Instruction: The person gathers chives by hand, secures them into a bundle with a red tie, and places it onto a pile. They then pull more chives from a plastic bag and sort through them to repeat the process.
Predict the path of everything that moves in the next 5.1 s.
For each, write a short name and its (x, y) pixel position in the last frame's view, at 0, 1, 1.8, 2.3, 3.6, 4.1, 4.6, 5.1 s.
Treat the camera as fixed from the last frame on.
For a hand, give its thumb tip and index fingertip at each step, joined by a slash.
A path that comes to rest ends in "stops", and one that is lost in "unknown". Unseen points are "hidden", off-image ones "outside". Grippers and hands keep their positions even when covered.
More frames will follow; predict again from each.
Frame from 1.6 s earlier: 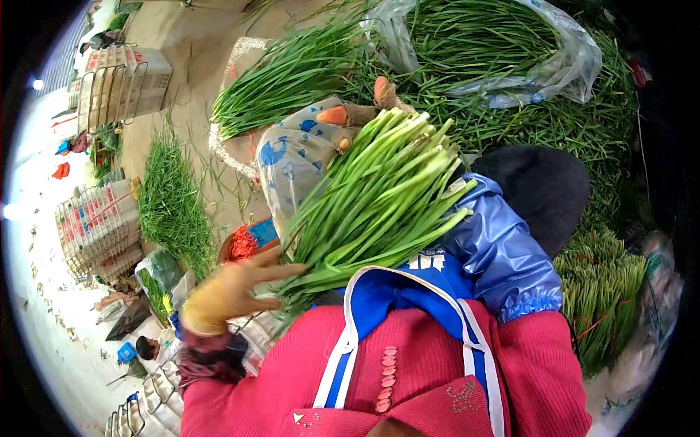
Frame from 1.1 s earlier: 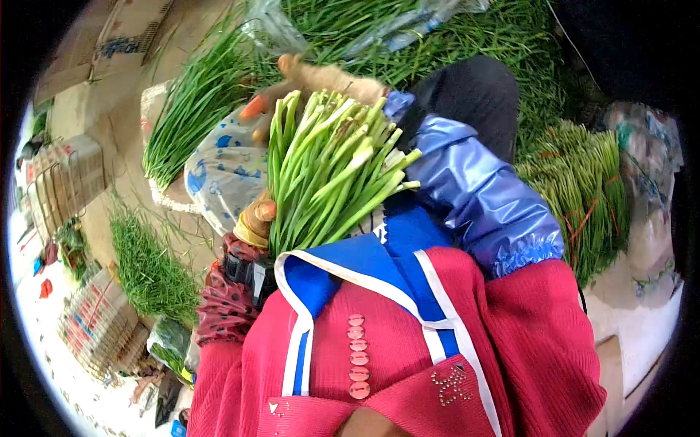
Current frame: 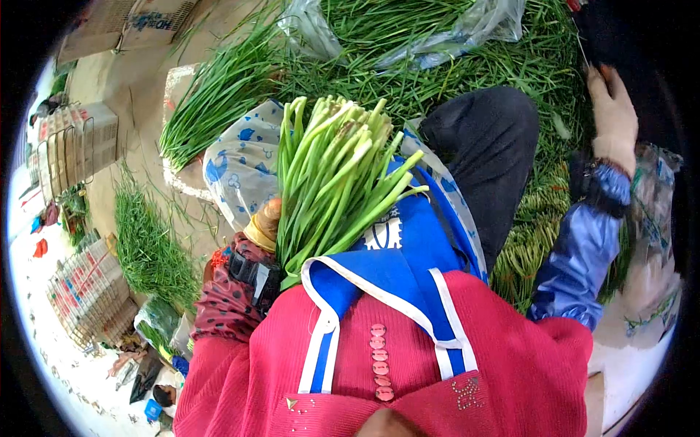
bunch of green chives: (334, 184) (341, 178) (371, 106) outside (159, 151) (190, 132) (220, 89) (226, 101)
left hand: (264, 203)/(315, 185) (323, 201)/(328, 136) (334, 204)/(262, 101) (124, 243)/(95, 65) (128, 165)/(131, 153) (175, 150)/(169, 153) (172, 131)/(167, 123) (177, 125)/(169, 120)
right hand: (594, 75)/(600, 68) (353, 127)/(357, 70) outside unknown

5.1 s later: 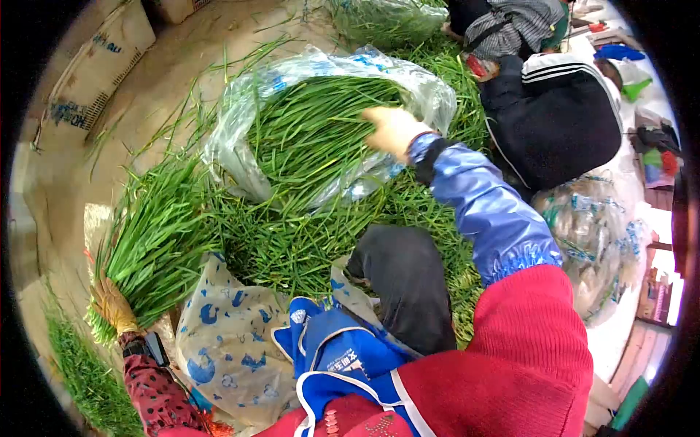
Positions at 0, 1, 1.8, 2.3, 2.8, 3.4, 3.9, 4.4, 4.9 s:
bunch of green chives: (153, 246) (140, 266) (152, 246) (134, 244) stops
bunch of green chives: hidden hidden hidden hidden (350, 97) (384, 92) (350, 80) (357, 85) (364, 95)
left hand: (109, 280)/(99, 270) (98, 286)/(93, 276) (106, 275)/(90, 263) (202, 160)/(187, 130) (396, 111)/(388, 66) (393, 100)/(384, 73) (362, 75)/(355, 60) (369, 76)/(363, 52) (377, 160)/(389, 152)
right hand: (367, 137)/(362, 116) (383, 90)/(374, 75) (393, 107)/(374, 75) (397, 111)/(369, 84) (406, 96)/(391, 63) (402, 95)/(398, 65) (405, 118)/(402, 105) (378, 89)/(399, 57) (366, 67)/(369, 62)

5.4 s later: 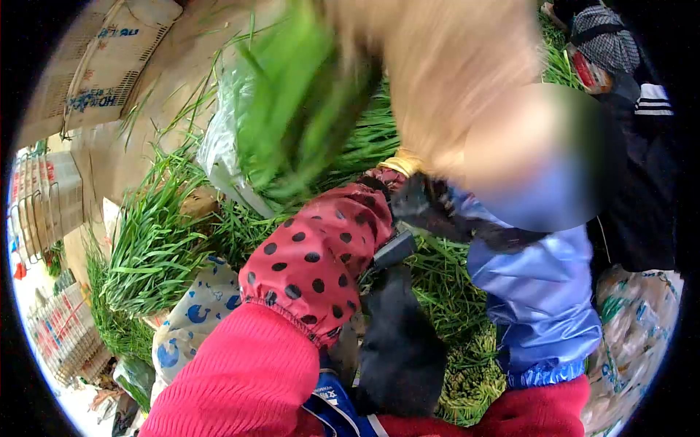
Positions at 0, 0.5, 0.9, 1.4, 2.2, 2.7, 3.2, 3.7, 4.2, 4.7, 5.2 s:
bunch of green chives: (301, 98) (367, 72) (340, 414) (115, 371) (159, 148) (195, 436) outside outside (213, 436) (225, 419) (231, 422)
left hand: (442, 163)/(447, 127) (411, 220)/(449, 183) (262, 277)/(370, 243) (232, 414)/(140, 253) (232, 197)/(170, 139) (177, 370)/(279, 335) outside outside outside outside/(226, 426) outside/(230, 427)
right hand: (394, 46)/(408, 30) outside outside unknown

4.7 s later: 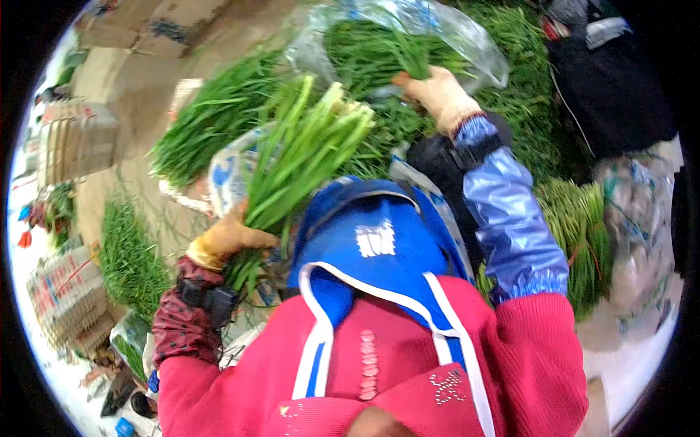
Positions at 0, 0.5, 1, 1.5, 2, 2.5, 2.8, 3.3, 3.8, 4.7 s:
bunch of green chives: (290, 169) (297, 169) (293, 148) (275, 152) (280, 142) (304, 148) (315, 175) (339, 178) (343, 173) (334, 175)
left hand: (274, 241)/(276, 208) (283, 233)/(283, 202) (266, 214)/(264, 166) (244, 205)/(263, 156) (235, 206)/(240, 155) (293, 237)/(260, 177) (304, 229)/(258, 143) (341, 222)/(343, 188) (334, 208)/(343, 180) (324, 208)/(340, 186)
right hand: (394, 90)/(397, 85) (357, 114)/(356, 104) (383, 96)/(378, 72) (332, 106)/(329, 79) (367, 41)/(363, 38) (326, 92)/(296, 100) (346, 71)/(294, 102) (377, 124)/(382, 102) (393, 112)/(395, 98) (377, 140)/(372, 121)

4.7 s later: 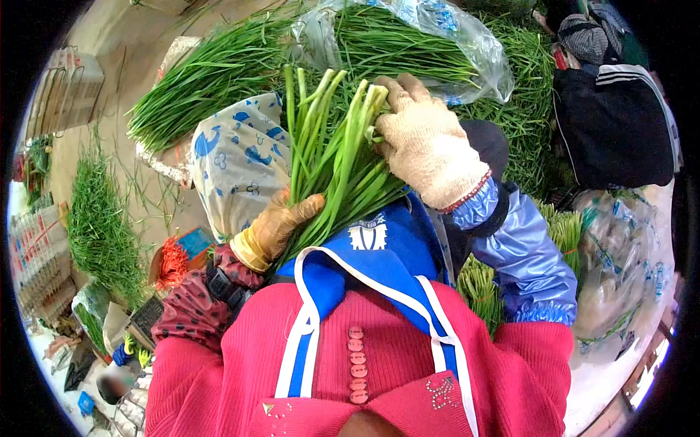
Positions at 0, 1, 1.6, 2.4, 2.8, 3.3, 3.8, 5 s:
bunch of green chives: (337, 164) (356, 170) (344, 171) (326, 177) (311, 167) outside (265, 136) (143, 116)
left hand: (323, 199)/(338, 176) (337, 204)/(349, 185) (309, 214)/(320, 189) (304, 202)/(333, 194) (251, 139)/(288, 126) (129, 97)/(190, 7) (211, 63)/(289, 33) (184, 157)/(151, 159)
right hand: (389, 135)/(386, 114) (381, 59)/(381, 59) (421, 79)/(413, 63) (374, 140)/(335, 58) (410, 14)/(388, 15) unknown

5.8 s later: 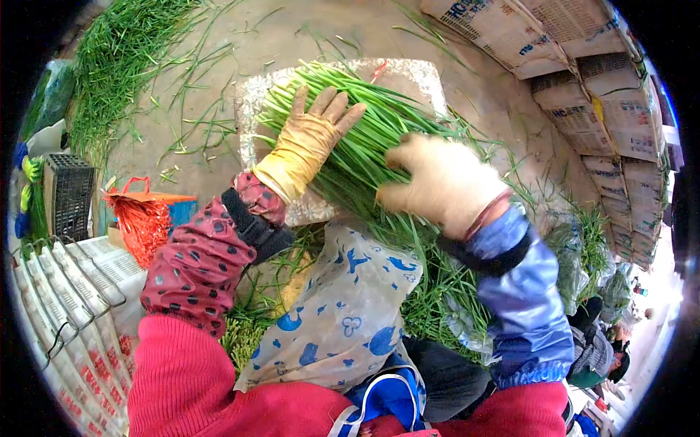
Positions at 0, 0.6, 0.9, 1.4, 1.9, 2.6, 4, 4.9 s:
bunch of green chives: (361, 142) (360, 148) (366, 151) (344, 149) (344, 149) (344, 149) (350, 148) (351, 146)
red tie: (378, 72) (376, 62) (362, 72) (346, 99) (351, 97) (357, 106) (359, 91) (335, 128)
left hand: (331, 127)/(361, 105) (331, 138)/(356, 111) (332, 139)/(352, 110) (298, 161)/(305, 121) (266, 200)/(290, 196) (344, 122)/(341, 134) (351, 123)/(362, 71) (331, 133)/(338, 109)
right hand: (395, 179)/(395, 148) (373, 72)/(382, 75) (360, 86)/(367, 79) (343, 102)/(351, 95) (346, 103)/(355, 97) (356, 101)/(358, 96) (358, 88)/(357, 85) (337, 74)/(330, 85)

